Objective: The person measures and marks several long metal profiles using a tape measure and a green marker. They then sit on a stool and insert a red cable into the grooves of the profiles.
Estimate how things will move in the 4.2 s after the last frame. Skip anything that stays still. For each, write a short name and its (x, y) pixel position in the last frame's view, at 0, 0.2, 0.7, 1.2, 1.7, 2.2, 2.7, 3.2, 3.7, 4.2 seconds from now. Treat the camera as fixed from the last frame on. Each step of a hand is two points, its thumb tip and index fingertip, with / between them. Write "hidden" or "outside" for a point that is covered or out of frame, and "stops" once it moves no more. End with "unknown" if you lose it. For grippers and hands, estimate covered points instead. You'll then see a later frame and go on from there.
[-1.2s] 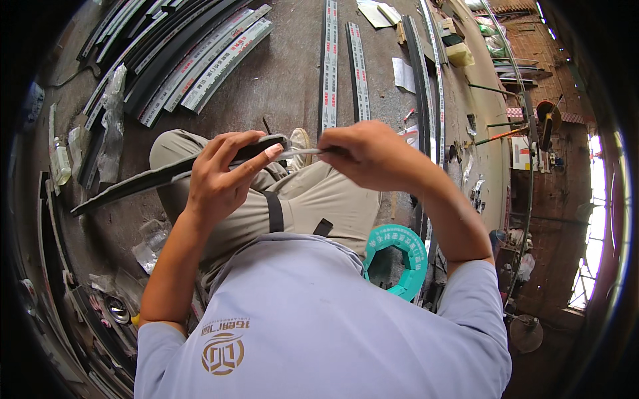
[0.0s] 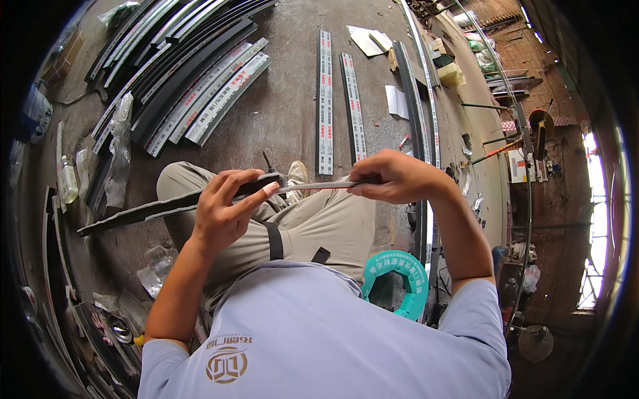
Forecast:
long black metal profile: (180, 203) (177, 205) (168, 208) (163, 210) (157, 208) (157, 211) (157, 206) (158, 207) (158, 210) (156, 215)
metal hand file with dark handle: (332, 185) (301, 189) (316, 186) (305, 188) (307, 185) (311, 178) (293, 178) (297, 175) (301, 181) (300, 188)
left hand: (256, 197)/(278, 185) (256, 198)/(276, 185) (258, 200)/(276, 187) (253, 202)/(274, 191) (259, 198)/(276, 186) (270, 199)/(275, 159) (270, 193)/(270, 163) (269, 192)/(269, 162) (270, 199)/(269, 167) (265, 208)/(266, 173)
right hand: (352, 195)/(359, 192) (318, 195)/(320, 192) (334, 194)/(336, 190) (317, 194)/(323, 193) (323, 186)/(328, 196) (348, 180)/(347, 177) (329, 175)/(320, 172) (319, 173)/(321, 181) (319, 181)/(324, 177) (321, 188)/(326, 192)

